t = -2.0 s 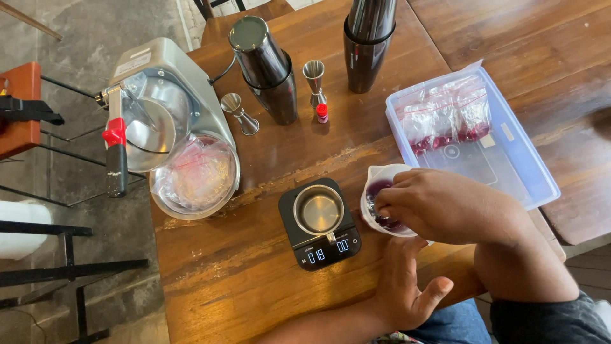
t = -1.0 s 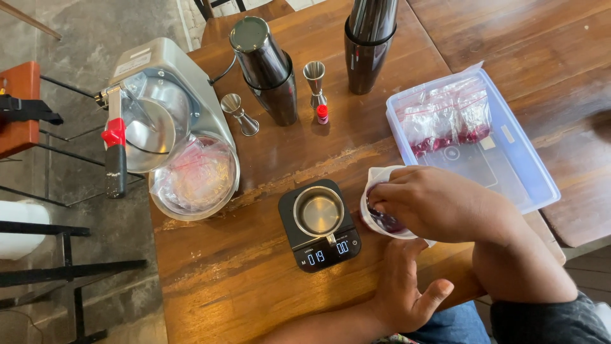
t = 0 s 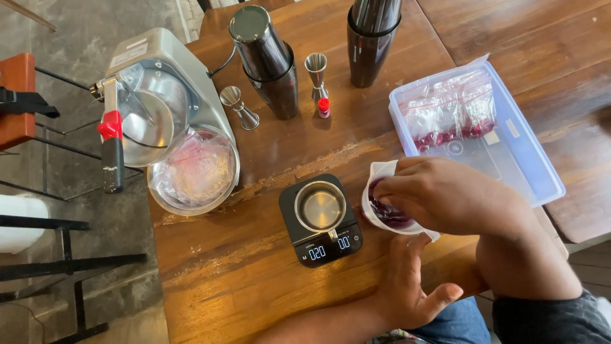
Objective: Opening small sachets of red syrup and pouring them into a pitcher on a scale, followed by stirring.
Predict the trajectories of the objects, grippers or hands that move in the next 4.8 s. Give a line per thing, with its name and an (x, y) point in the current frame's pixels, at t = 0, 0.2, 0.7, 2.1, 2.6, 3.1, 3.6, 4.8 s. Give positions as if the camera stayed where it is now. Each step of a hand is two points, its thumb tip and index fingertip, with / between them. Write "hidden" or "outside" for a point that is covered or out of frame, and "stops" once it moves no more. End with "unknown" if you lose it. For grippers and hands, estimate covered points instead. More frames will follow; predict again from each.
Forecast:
right hand: (388, 199)/(374, 200) (408, 202)/(418, 213) (407, 201)/(420, 211) (386, 209)/(385, 216) (389, 197)/(383, 202) (400, 200)/(413, 208) (401, 211)/(399, 221) (388, 195)/(384, 198)

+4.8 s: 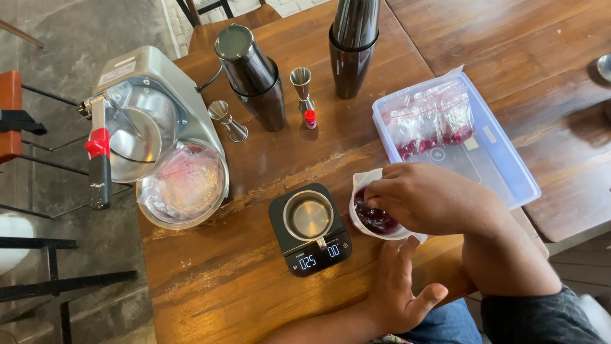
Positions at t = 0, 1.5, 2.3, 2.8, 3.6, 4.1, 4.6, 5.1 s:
left hand: (440, 289)/(420, 236) (439, 291)/(419, 238) (437, 290)/(415, 238) (452, 314)/(415, 240) (450, 304)/(425, 233) (451, 298)/(426, 234) stops
right hand: (373, 201)/(369, 205) (373, 193)/(378, 199) (383, 192)/(392, 203) (376, 199)/(387, 206) (371, 217)/(386, 227) (368, 217)/(371, 226) (366, 209)/(357, 213) (362, 202)/(361, 207)

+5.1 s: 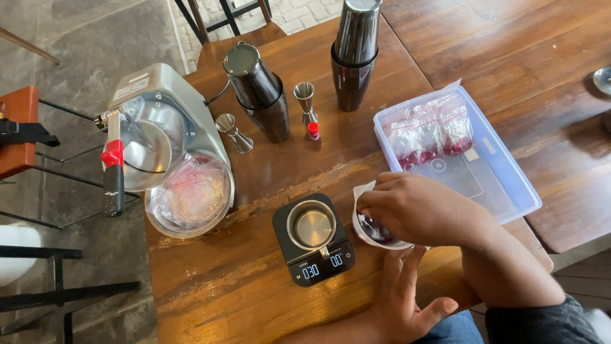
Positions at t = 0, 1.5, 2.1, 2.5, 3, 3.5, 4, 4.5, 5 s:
translucent plastic measuring pitcher: (376, 218) (376, 218) (376, 218) (376, 218) (376, 218) (376, 218) (381, 216) (370, 209) (361, 209)
metal spoon: (368, 220) (367, 220) (376, 210) (371, 214) (365, 220) (403, 232) (393, 224) (389, 214) (384, 215)
left hand: (451, 304)/(424, 243) (452, 305)/(425, 241) (453, 307)/(424, 247) (453, 307)/(422, 246) (458, 324)/(418, 245) (456, 318)/(417, 241) (445, 306)/(422, 277) (458, 319)/(443, 297) (457, 318)/(445, 297)
right hand: (363, 211)/(362, 216) (365, 208)/(374, 216) (383, 199)/(394, 212) (370, 213)/(361, 220) (376, 225)/(373, 230) (417, 226)/(414, 219) (418, 220)/(405, 219) (408, 197)/(399, 205) (394, 196)/(393, 202)

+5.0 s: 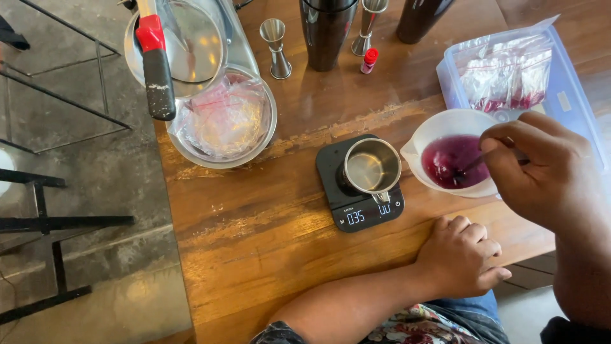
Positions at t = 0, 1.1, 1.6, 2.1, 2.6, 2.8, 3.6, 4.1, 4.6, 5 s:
translucent plastic measuring pitcher: (456, 153) (430, 163) (432, 165) (434, 165) (487, 173) (507, 176) (508, 187) stops
metal spoon: (475, 163) (464, 172) (468, 173) (468, 172) (502, 166) (512, 171) (504, 186) stops
small clear zip sachet: hidden hidden hidden hidden hidden hidden hidden (246, 101) (316, 120) (430, 181)
left hand: (507, 276)/(491, 255) (509, 274)/(491, 252) (509, 273)/(492, 253) (508, 274)/(491, 253) (501, 279)/(487, 256) (507, 302)/(492, 276) (257, 106)/(237, 96) (244, 108)/(240, 111) (291, 126)/(260, 103) (412, 172)/(403, 166)
right hand: (493, 142)/(486, 150) (479, 144)/(468, 155) (481, 145)/(472, 154) (479, 145)/(470, 158) (530, 148)/(511, 154) (537, 158)/(518, 164) (521, 182)/(522, 168) outside outside (490, 204)/(481, 106)

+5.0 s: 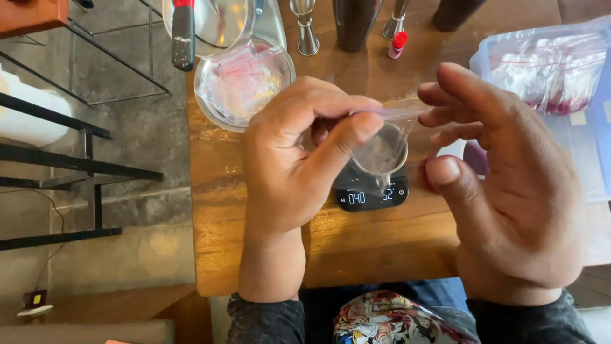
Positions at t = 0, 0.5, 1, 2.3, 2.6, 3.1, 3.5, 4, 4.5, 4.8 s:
small clear zip sachet: (390, 132) (435, 138) (442, 123) (454, 101) (458, 95) (443, 106) (432, 135) (419, 143) (403, 152) (327, 134)
left hand: (373, 121)/(370, 117) (441, 160)/(411, 148) (420, 143)/(421, 86) (420, 144)/(413, 114) (403, 112)/(403, 98) (407, 125)/(413, 71) (439, 149)/(435, 119) (428, 164)/(428, 112) (394, 159)/(386, 142) (317, 142)/(319, 128)
right hand: (439, 159)/(457, 72) (444, 162)/(469, 134) (454, 134)/(468, 124) (458, 124)/(466, 115) (465, 113)/(480, 120) (447, 131)/(460, 113) (428, 157)/(437, 145) (436, 164)/(440, 147) (463, 191)/(503, 97) (399, 205)/(409, 181)

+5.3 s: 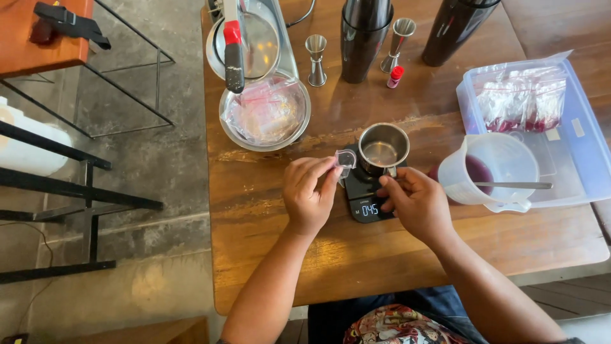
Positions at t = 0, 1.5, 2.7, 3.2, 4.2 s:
small steel cup with handle: (384, 148) (362, 138) (361, 145) (381, 166) (405, 163)
small clear zip sachet: (345, 161) (343, 163) (329, 168) (327, 158) (327, 160)
left hand: (340, 167)/(337, 159) (340, 167)/(335, 162) (325, 164)/(321, 160) (323, 161)/(320, 157) (320, 159)/(317, 155)
right hand: (384, 180)/(384, 180) (385, 171)/(385, 165) (390, 170)/(390, 167) (402, 184)/(399, 188) (410, 212)/(419, 187)

